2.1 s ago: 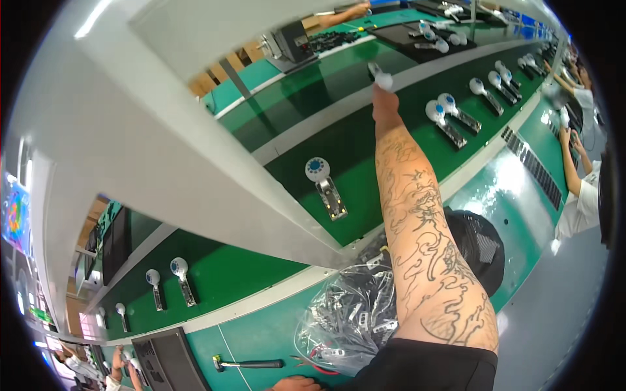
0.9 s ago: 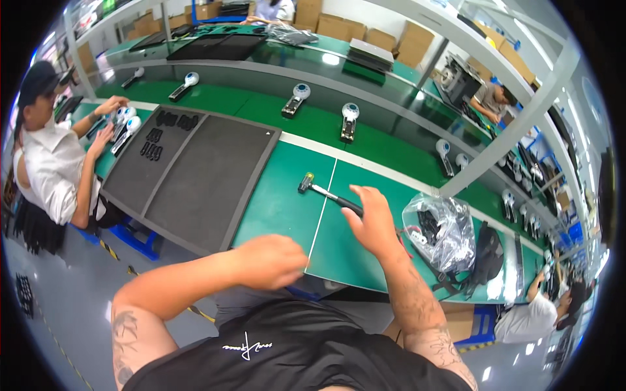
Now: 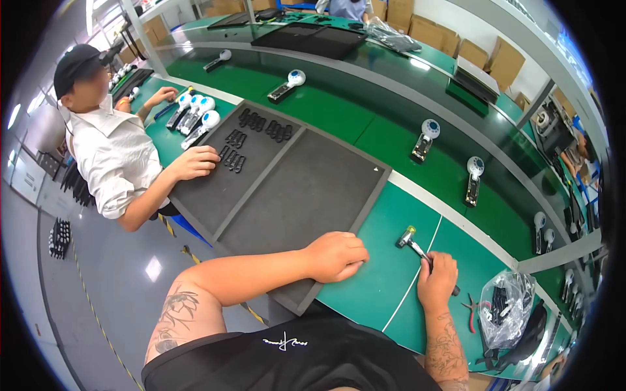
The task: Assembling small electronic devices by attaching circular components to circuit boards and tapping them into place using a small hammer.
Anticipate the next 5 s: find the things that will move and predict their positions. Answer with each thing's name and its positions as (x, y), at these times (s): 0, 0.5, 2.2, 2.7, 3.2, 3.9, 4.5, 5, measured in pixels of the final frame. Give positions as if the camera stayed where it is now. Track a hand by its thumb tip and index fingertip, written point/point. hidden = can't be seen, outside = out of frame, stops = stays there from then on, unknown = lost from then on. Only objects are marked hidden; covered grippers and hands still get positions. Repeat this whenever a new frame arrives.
handheld fan with round white head: (474, 179) (482, 180) (531, 179) (537, 190) (447, 195) (440, 155) (465, 165) (469, 172)
right hand: (420, 260)/(424, 253) (466, 205)/(476, 203) (488, 213)/(499, 174) (499, 211)/(502, 180) (439, 202)/(433, 198) (446, 164)/(440, 161) (455, 171)/(448, 161) (457, 162)/(450, 157)

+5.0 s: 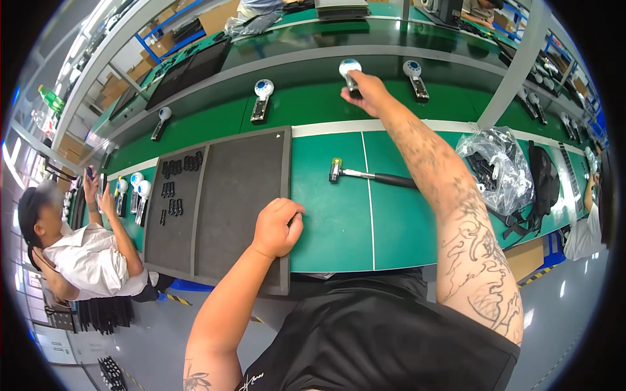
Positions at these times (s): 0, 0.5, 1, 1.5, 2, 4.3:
small hammer with black handle and yellow tip: (375, 177) (375, 177) (367, 179) (365, 184) (361, 191) (353, 183)
left hand: (296, 218)/(301, 214) (298, 216)/(302, 212) (298, 216)/(302, 211) (314, 169)/(316, 165) (323, 173)/(323, 164) (323, 162)/(316, 161)
right hand: (352, 81)/(347, 82) (365, 135)/(370, 131) (375, 184)/(381, 178) (377, 196)/(374, 181) (377, 204)/(372, 191) (377, 199)/(381, 190)

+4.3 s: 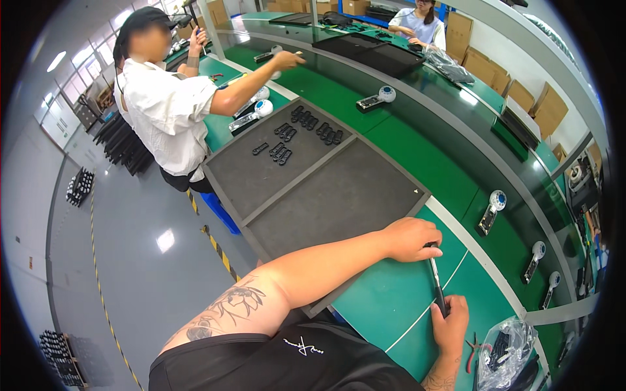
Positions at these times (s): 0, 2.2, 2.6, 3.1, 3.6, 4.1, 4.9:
handheld fan with round white head: (269, 55) (269, 55) (269, 55) (269, 55) (374, 107) (420, 109) (479, 218)

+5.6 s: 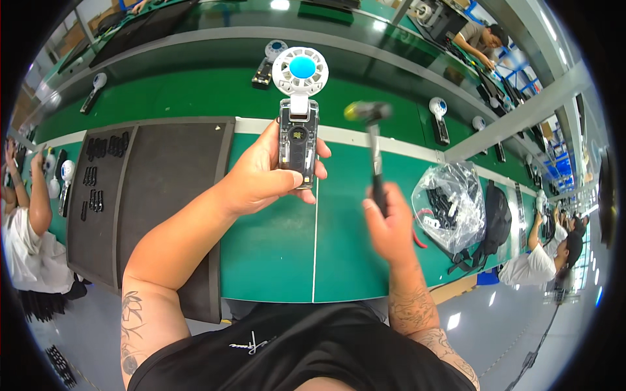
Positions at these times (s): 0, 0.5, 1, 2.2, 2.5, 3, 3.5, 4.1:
small hammer with black handle and yellow tip: (377, 171) (425, 283) (405, 274) (369, 198) (363, 201) (365, 200) (386, 202) (386, 202)
handheld fan with round white head: (299, 115) (315, 135) (314, 138) (316, 143) (326, 148) (321, 153) (315, 143) (322, 150)
left hand: (298, 179)/(312, 120) (303, 209)/(326, 134) (307, 211)/(328, 139) (312, 199)/(324, 143) (310, 188)/(327, 150) (312, 183)/(324, 157) (311, 168)/(325, 150) (314, 173)/(329, 152)
right hand: (363, 206)/(363, 203) (412, 272)/(396, 252) (371, 253)/(371, 235) (374, 210)/(372, 202) (366, 206)/(367, 200) (367, 208)/(368, 199) (445, 231)/(459, 199) (500, 271)/(511, 249)

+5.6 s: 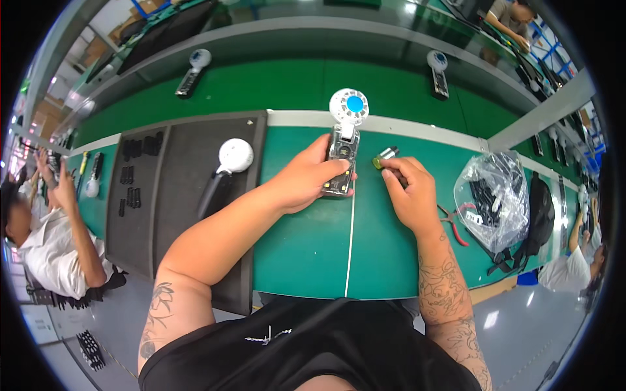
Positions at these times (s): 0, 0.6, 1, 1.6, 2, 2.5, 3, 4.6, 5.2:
small hammer with black handle and yellow tip: (401, 179) (391, 182) (412, 197) stops
handheld fan with round white head: (344, 142) (448, 94) stops
handheld fan with round white head: (224, 175) (217, 176) (373, 190) (392, 189) (394, 207) (521, 255) (520, 120) hidden hidden
handheld fan with round white head: hidden hidden hidden hidden hidden (196, 194) (196, 194) (196, 194) (215, 187)
left hand: (346, 165)/(350, 145) (225, 192)/(208, 167) (360, 166)/(377, 172) (372, 218)/(387, 194) (366, 219)/(375, 205) (374, 261)/(391, 251) (417, 294)/(427, 293) (448, 277)/(448, 274) (199, 199)/(206, 171)
right hand: (388, 174)/(383, 163) (377, 181)/(370, 167) (404, 169)/(386, 138) (414, 166)/(407, 136) (405, 209)/(401, 170) (528, 277)/(538, 249) (527, 131)/(519, 130) (591, 177)/(585, 182) (387, 210)/(381, 195)

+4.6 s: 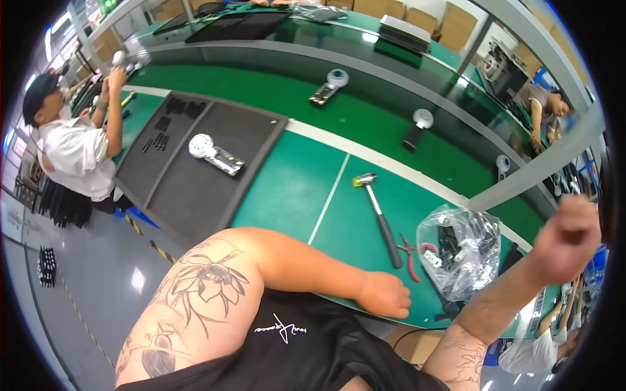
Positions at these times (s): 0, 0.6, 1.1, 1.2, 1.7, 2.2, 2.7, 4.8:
handheld fan with round white head: (215, 155) (225, 149) (249, 184) (256, 188) (288, 204) (276, 196) (279, 206) (288, 203)
handheld fan with round white head: hidden (143, 87) (143, 87) (143, 87) (237, 131) (278, 119) (301, 129) (304, 136)
left hand: (389, 314)/(390, 311) (210, 156)/(224, 139) (250, 201)/(257, 173) (253, 211)/(260, 180) (225, 144)/(226, 127) (264, 141)/(289, 137) (284, 162)/(308, 150) (287, 169)/(309, 150)
right hand: (568, 229)/(559, 235) (341, 211)/(340, 198) (305, 190)/(301, 179) (313, 188)/(310, 180) (325, 192)/(327, 185) (313, 195)/(310, 185) (314, 195)/(312, 189) (314, 197)/(311, 193)

